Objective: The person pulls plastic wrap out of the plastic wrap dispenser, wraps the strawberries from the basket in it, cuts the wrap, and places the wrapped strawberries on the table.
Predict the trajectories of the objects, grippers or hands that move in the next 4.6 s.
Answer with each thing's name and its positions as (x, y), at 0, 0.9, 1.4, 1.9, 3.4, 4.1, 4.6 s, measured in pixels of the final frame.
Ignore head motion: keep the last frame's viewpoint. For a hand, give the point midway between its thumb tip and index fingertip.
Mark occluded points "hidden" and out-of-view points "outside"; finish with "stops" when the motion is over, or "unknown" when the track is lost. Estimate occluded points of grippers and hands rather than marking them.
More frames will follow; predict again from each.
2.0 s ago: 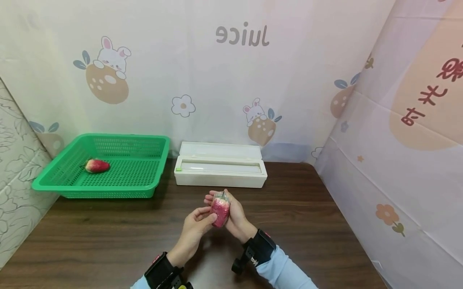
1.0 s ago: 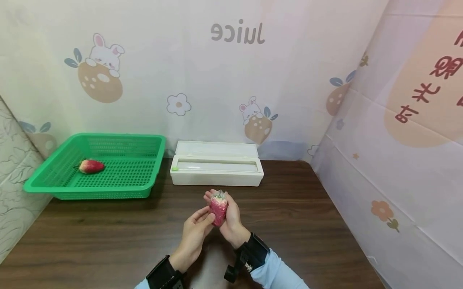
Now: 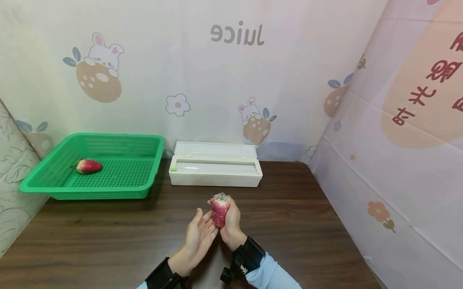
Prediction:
plastic-wrapped red strawberry: (220, 211) (221, 210) (212, 205) (213, 202) (284, 185) stops
left hand: (214, 209) (222, 212) (215, 207) (214, 211) (206, 219) (202, 221) (203, 222)
right hand: (228, 197) (228, 193) (228, 191) (220, 204) (294, 188) stops

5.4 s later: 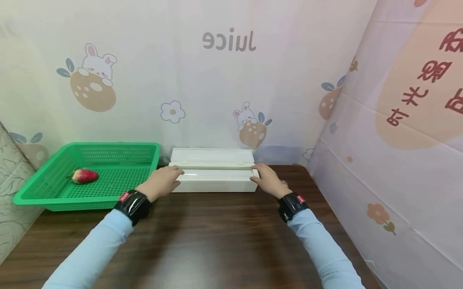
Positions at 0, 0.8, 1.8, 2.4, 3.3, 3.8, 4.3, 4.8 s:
clear plastic wrap sheet: hidden hidden (213, 173) (212, 169) (213, 167) (214, 159) (214, 155) (215, 148)
left hand: (187, 180) (186, 179) (185, 175) (187, 170) (187, 162) (186, 147) (185, 138) (186, 126)
right hand: (258, 173) (250, 179) (250, 176) (249, 172) (254, 163) (258, 148) (261, 140) (264, 129)

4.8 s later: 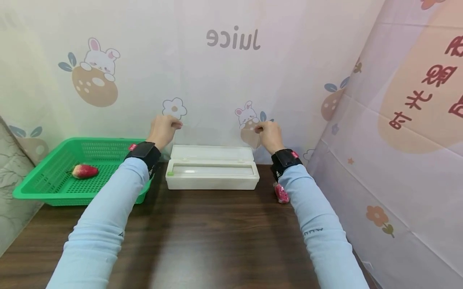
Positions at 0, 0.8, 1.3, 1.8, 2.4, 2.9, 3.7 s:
clear plastic wrap sheet: (216, 147) (217, 150) (219, 177) (218, 207) (214, 215) stops
left hand: (187, 124) (190, 131) (184, 184) (180, 235) (179, 251) stops
right hand: (266, 129) (274, 132) (281, 176) (282, 220) (266, 245) (262, 246) (263, 250)

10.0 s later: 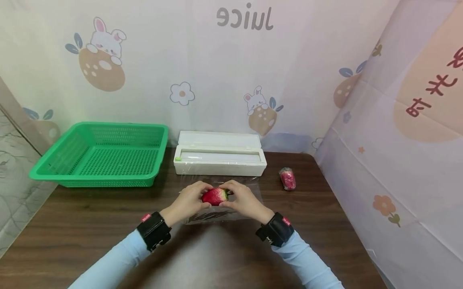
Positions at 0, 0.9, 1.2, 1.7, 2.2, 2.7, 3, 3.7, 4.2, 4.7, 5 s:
red strawberry with green stem: (215, 197) (224, 201) (224, 202) (225, 202) (223, 202) (224, 201) (223, 203) (222, 204) (221, 205) (219, 204) (223, 202)
left hand: (218, 199) (227, 204) (227, 204) (225, 212) (218, 220) (219, 213) (220, 211) (218, 208) (218, 208) (215, 203) (224, 209)
right hand: (225, 198) (232, 202) (232, 203) (233, 202) (233, 204) (231, 203) (231, 206) (229, 203) (228, 207) (228, 203) (229, 200)

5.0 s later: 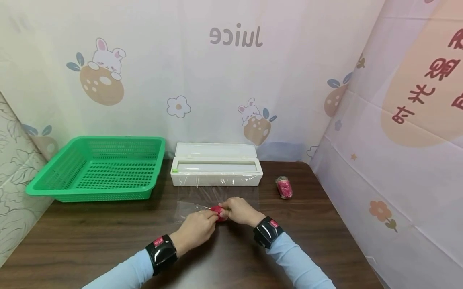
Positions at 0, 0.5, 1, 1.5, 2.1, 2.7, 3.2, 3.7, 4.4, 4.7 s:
red strawberry with green stem: (219, 213) (220, 212) (220, 210) (220, 208) (221, 204) (220, 205) (219, 204) stops
clear plastic wrap sheet: (217, 201) (217, 199) (218, 198) (217, 197) (218, 194) (218, 194) stops
left hand: (221, 220) (220, 220) (220, 212) (223, 210) (222, 208) (222, 206) (220, 206) (221, 204) (220, 199) (225, 202)
right hand: (225, 211) (226, 209) (226, 206) (229, 202) (231, 198) (228, 196) (228, 209) (228, 203) stops

